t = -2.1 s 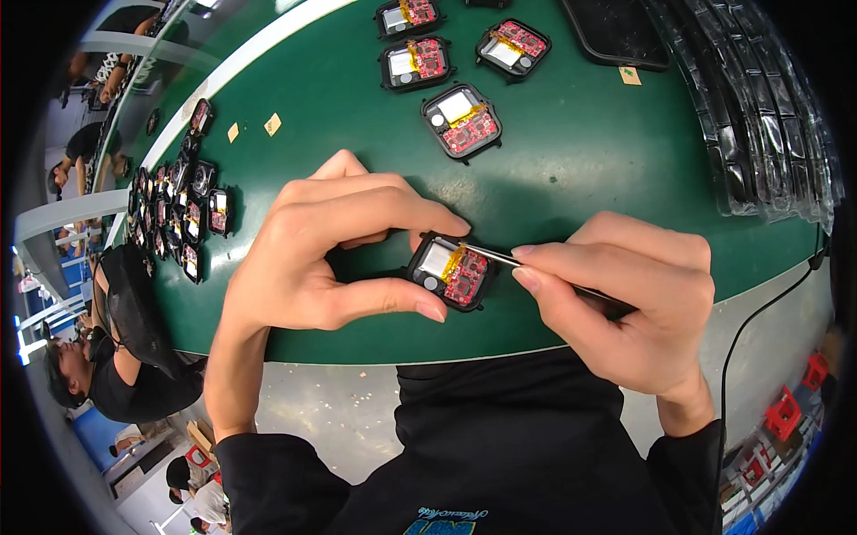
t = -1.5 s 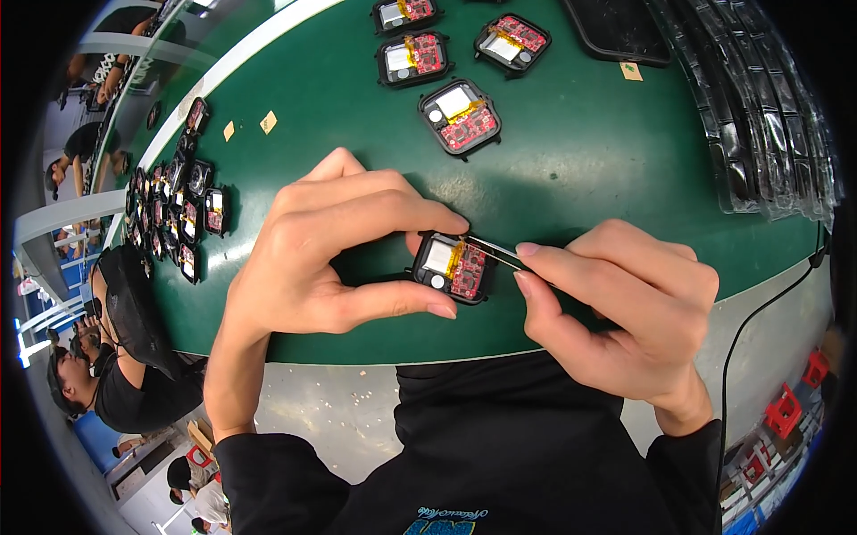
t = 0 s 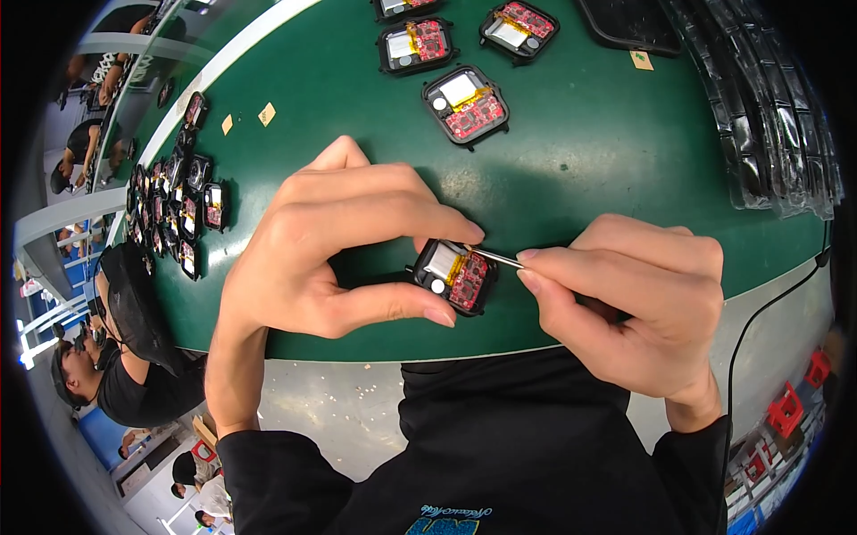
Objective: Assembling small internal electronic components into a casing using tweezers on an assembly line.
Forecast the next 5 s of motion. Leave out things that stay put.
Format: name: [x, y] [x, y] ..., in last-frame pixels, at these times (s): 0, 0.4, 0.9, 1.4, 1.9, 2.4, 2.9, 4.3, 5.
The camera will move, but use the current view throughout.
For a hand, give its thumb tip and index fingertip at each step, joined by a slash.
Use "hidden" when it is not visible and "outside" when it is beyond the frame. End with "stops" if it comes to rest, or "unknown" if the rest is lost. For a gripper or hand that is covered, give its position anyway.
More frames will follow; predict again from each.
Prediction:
metal tweezers: [516, 263] [519, 264] [517, 270] [546, 251] [580, 240] [566, 229] [567, 236] [519, 247] [504, 231]
black casing with red circuit board: [454, 277] [456, 279] [452, 281] [458, 266] [488, 51] [468, 26] stops
black casing with red circuit board: hidden hidden hidden hidden [140, 70] [193, 58] [382, 215] [425, 239] [432, 235]
left hand: [437, 341]/[449, 234] [438, 344]/[447, 243] [438, 350]/[450, 247] [443, 311]/[461, 230] [470, 163]/[495, 77] [208, 65]/[206, 48] [447, 254]/[425, 167] [439, 297]/[427, 209] [430, 306]/[428, 199]
right hand: [544, 268]/[532, 256] [545, 269]/[534, 254] [546, 275]/[532, 260] [567, 266]/[566, 244] [580, 252]/[584, 227] [566, 239]/[570, 215] [573, 240]/[575, 216] [534, 259]/[523, 230] [527, 244]/[519, 223]

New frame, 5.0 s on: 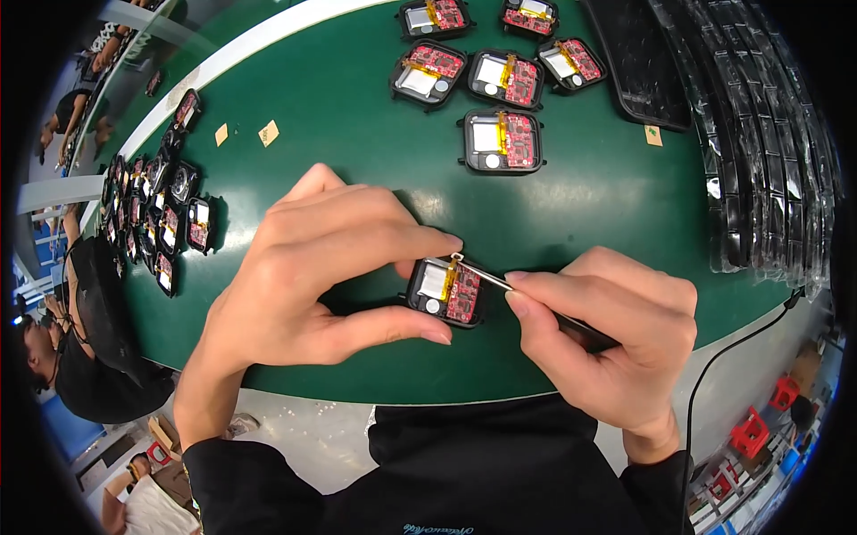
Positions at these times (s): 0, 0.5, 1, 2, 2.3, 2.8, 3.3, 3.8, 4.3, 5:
metal tweezers: [509, 286] [508, 282] [506, 294] [509, 303] [509, 303] [500, 305] [567, 279] [578, 250] [574, 250] [526, 300]
black casing with red circuit board: [446, 290] [450, 285] [440, 303] [434, 314] [438, 312] [438, 314] [445, 279] [515, 87] stops
black casing with red circuit board: hidden hidden hidden hidden hidden hidden hidden hidden [274, 38] [432, 297]
left hand: [429, 351]/[436, 247] [436, 346]/[435, 244] [420, 366]/[439, 260] [424, 363]/[442, 282] [426, 361]/[445, 280] [424, 357]/[439, 279] [437, 299]/[457, 224] [329, 12]/outside [291, 46]/[283, 20] [420, 341]/[432, 256]
right hand: [527, 298]/[527, 281] [525, 296]/[527, 273] [524, 302]/[524, 283] [524, 311]/[520, 296] [526, 304]/[518, 295] [520, 314]/[517, 303] [569, 288]/[577, 269] [580, 266]/[591, 242] [577, 264]/[586, 242] [546, 299]/[548, 279]

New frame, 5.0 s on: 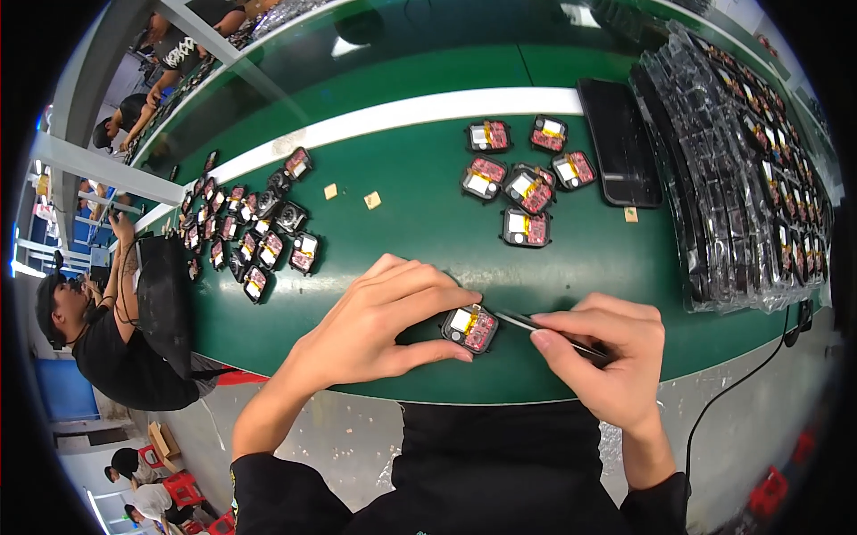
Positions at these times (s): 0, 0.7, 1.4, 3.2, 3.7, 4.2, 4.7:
metal tweezers: [533, 328] [513, 329] [509, 328] [568, 340] [698, 354] [704, 326] [713, 326]
black casing with red circuit board: [470, 328] [472, 335] [472, 334] [465, 311] hidden hidden hidden
stack of filled clear plastic trays: [737, 174] [737, 174] [737, 174] [737, 174] [737, 174] [720, 199] [725, 212]
left hand: [457, 361]/[473, 298] [462, 374]/[471, 301] [458, 376]/[468, 304] [458, 338]/[475, 286] [661, 289]/[641, 274] [677, 251]/[656, 260] [688, 255]/[667, 268]
right hand: [547, 328]/[548, 313] [525, 335]/[519, 325] [522, 342]/[525, 326] [577, 349]/[586, 331] [693, 362]/[705, 347] [702, 339]/[702, 335] [710, 337]/[712, 333]

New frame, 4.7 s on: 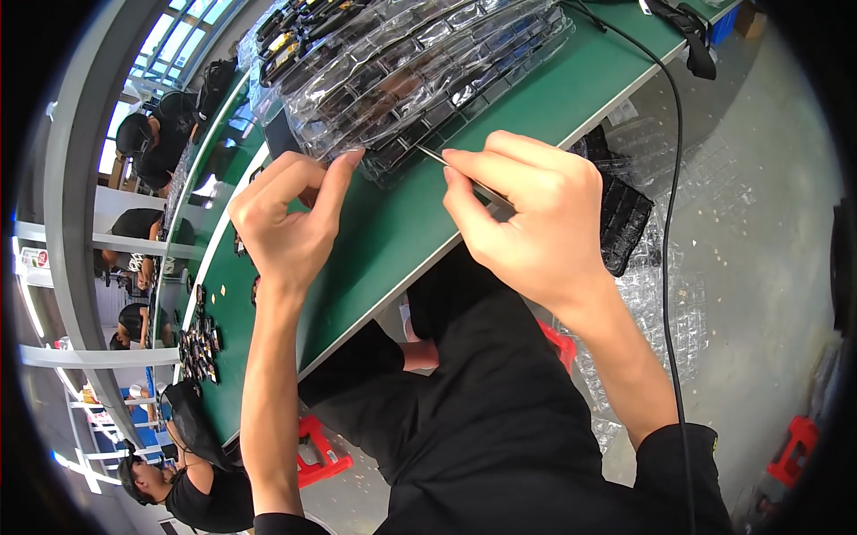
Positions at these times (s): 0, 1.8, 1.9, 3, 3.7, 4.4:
metal tweezers: [449, 165] [416, 123] [417, 122] [427, 113] [497, 155] [474, 139]
stack of filled clear plastic trays: [408, 67] [405, 50] [405, 49] [398, 5] [432, 8] [430, 31]
left hand: [345, 154]/[326, 186] [336, 153]/[320, 193] [336, 154]/[321, 193] [297, 147]/[271, 140] [307, 99]/[290, 64] [332, 108]/[326, 36]
right hand: [461, 178]/[463, 171] [437, 143]/[426, 115] [435, 141]/[423, 113] [442, 133]/[442, 100] [499, 166]/[506, 139] [479, 159]/[487, 141]

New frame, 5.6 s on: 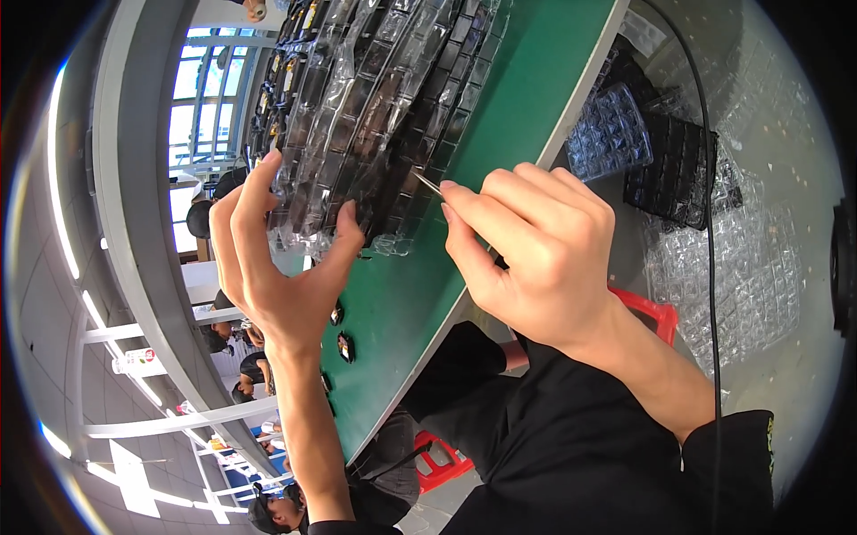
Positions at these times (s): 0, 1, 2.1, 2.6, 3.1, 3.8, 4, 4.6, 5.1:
metal tweezers: [439, 191] [504, 204] hidden hidden hidden [311, 199] [303, 200] [277, 190] [271, 190]
black casing with red circuit board: hidden hidden hidden [308, 264] [308, 264] [308, 264] [308, 264] [324, 246] hidden
black casing with red circuit board: hidden hidden hidden [285, 270] [290, 278] [296, 287] [298, 289] [293, 321] [293, 321]
black plastic compartment tray: [669, 170] [669, 170] [654, 169] [771, 181] hidden [272, 94] [274, 93] [270, 105] [248, 102]
stack of filled clear plastic trays: [375, 114] [380, 117] [319, 203] stops
left hand: [337, 210]/[277, 149] [382, 215]/[285, 142] [327, 330]/[283, 306] [354, 310]/[315, 288] [323, 238]/[322, 231] [321, 254]/[311, 236] [324, 290]/[314, 268] [368, 253]/[347, 231] [359, 255]/[351, 243]
right hand: [463, 214]/[463, 203] [516, 220]/[517, 201] [685, 219]/[697, 224] [813, 199]/[812, 202] [346, 99]/[265, 101] [333, 228]/[293, 176] [341, 258]/[286, 175] [313, 244]/[268, 165] [291, 241]/[267, 170]

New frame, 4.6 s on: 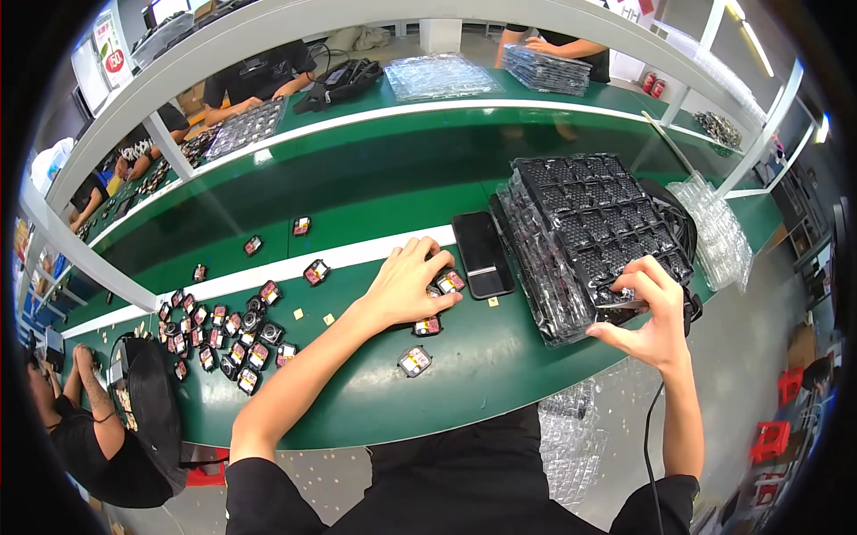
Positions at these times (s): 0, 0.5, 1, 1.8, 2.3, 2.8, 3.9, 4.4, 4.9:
metal tweezers: [616, 306] [610, 298] [603, 303] [595, 305] [627, 258] [616, 223] hidden hidden hidden
black casing with red circuit board: [415, 360] [415, 360] [415, 360] [415, 360] [415, 360] [415, 360] [415, 360] [391, 352] [446, 223]
black casing with red circuit board: [426, 325] [426, 325] [426, 325] [426, 325] [426, 325] [426, 325] [426, 325] [427, 346] [431, 338]
black casing with red circuit board: [449, 282] [449, 282] [449, 282] [449, 282] [449, 282] [449, 282] [449, 282] [436, 324] hidden
black casing with red circuit board: [431, 259] hidden hidden [621, 227] [621, 227] [619, 235] stops
black plastic compartment tray: [599, 227] [611, 227] [616, 233] [606, 236] [611, 241] [604, 246] stops
left hand: [454, 301]/[444, 266] [446, 294]/[444, 278] [568, 207]/[564, 199] [610, 180]/[599, 173] [576, 207]/[588, 189] [555, 213]/[559, 189] [403, 343]/[380, 330] [404, 373]/[384, 342] [444, 250]/[426, 217]
right hand: [587, 330]/[620, 292] [579, 315]/[612, 287] [578, 318]/[610, 292] [572, 318]/[602, 293] [599, 268]/[624, 248] [593, 241]/[613, 233] [442, 353]/[463, 331] [429, 343]/[448, 324] [425, 355]/[440, 342]

